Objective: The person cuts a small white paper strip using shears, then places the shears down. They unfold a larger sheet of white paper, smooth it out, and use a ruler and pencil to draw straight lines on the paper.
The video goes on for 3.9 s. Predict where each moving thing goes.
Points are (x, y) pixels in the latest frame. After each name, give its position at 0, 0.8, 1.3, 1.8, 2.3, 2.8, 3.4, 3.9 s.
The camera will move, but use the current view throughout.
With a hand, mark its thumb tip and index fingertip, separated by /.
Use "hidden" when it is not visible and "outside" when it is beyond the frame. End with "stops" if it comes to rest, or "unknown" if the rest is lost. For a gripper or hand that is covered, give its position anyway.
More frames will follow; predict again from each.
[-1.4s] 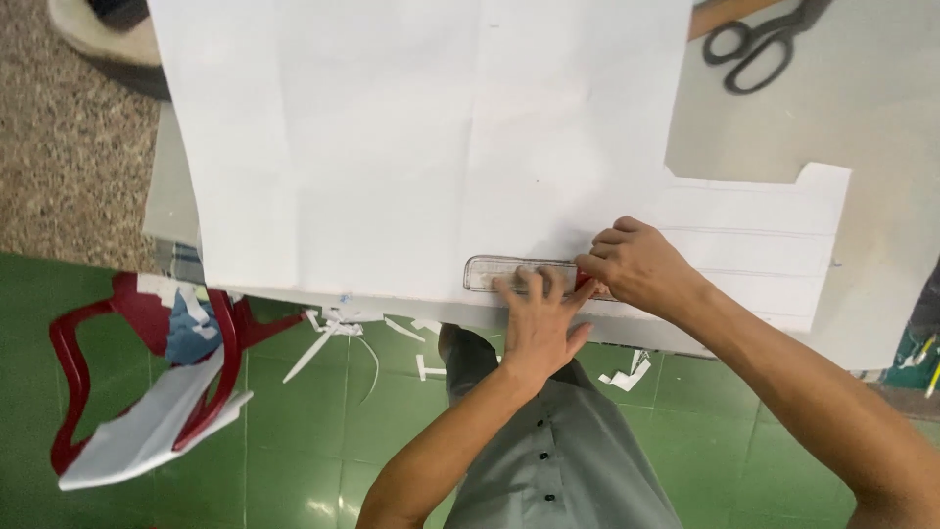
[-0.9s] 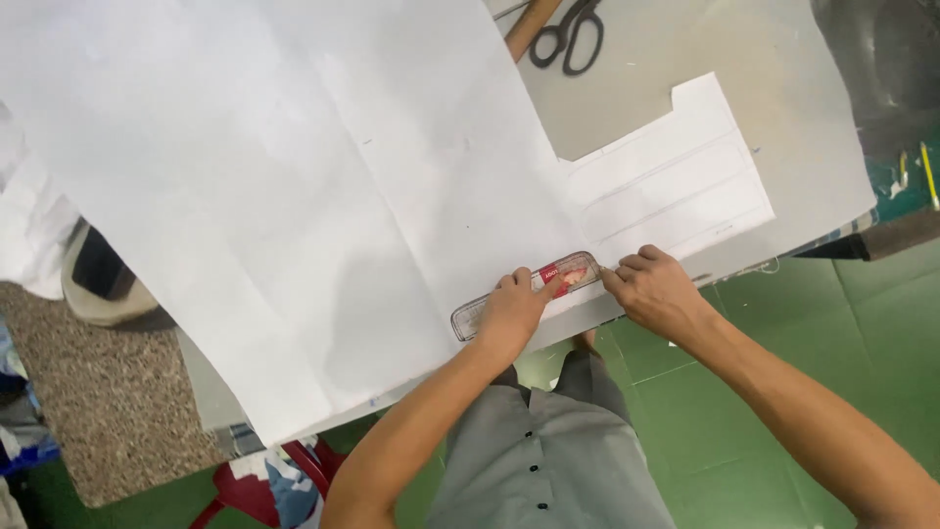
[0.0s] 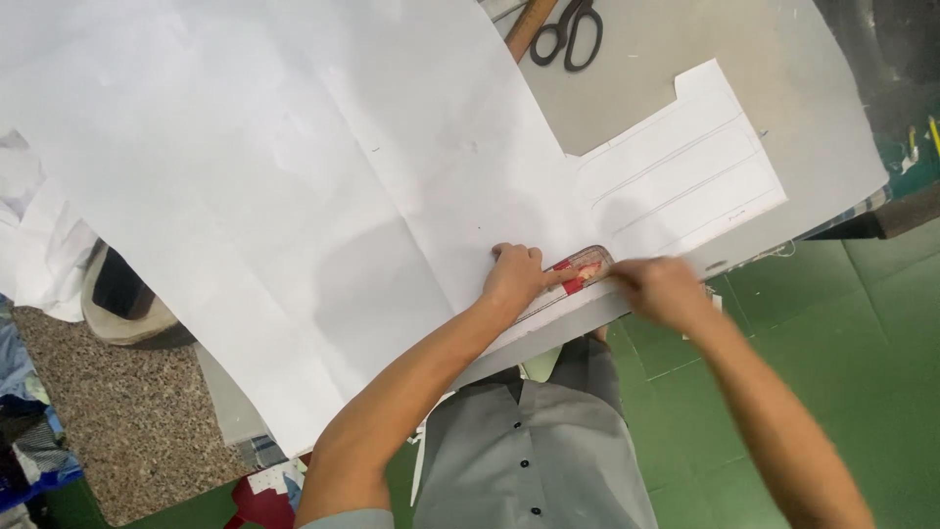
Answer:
rounded ruler template with red label: (538, 289) (532, 297) (529, 298) (537, 293) (518, 258) stops
short yellow pencil: (608, 275) (474, 332) (472, 327) (591, 236) (637, 204) (554, 191) (501, 200) (451, 298)
left hand: (511, 299)/(572, 269) (561, 322)/(538, 294) (566, 320)/(536, 290) (570, 320)/(543, 290) (585, 270)/(551, 243) (582, 270)/(551, 242) (576, 271)/(548, 241) (554, 280)/(521, 264)
right hand: (621, 281)/(609, 272) (474, 323)/(477, 325) (473, 318)/(483, 310) (599, 230)/(602, 236) (649, 204)/(637, 195) (563, 193)/(554, 188) (508, 198)/(500, 196) (465, 294)/(458, 295)

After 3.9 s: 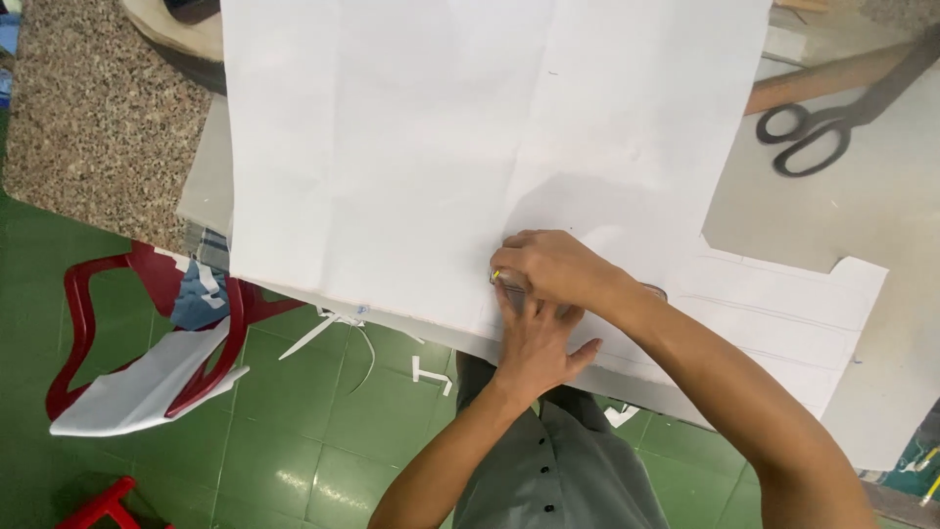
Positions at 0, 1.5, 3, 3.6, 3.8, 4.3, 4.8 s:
rounded ruler template with red label: (580, 292) (581, 291) (579, 290) (597, 259) (596, 252) stops
short yellow pencil: (498, 275) hidden (714, 346) (687, 338) (719, 318) (690, 227) (695, 216)
left hand: (599, 339)/(581, 299) (624, 344)/(626, 306) (554, 290)/(630, 304) (625, 316)/(620, 267) (625, 309)/(622, 259) (627, 305)/(616, 256) (622, 302)/(619, 259)
right hand: (511, 282)/(506, 279) (630, 298)/(640, 297) (721, 359)/(718, 345) (698, 345)/(687, 336) (726, 326)/(720, 310) (698, 233)/(692, 224) (707, 221)/(701, 211)

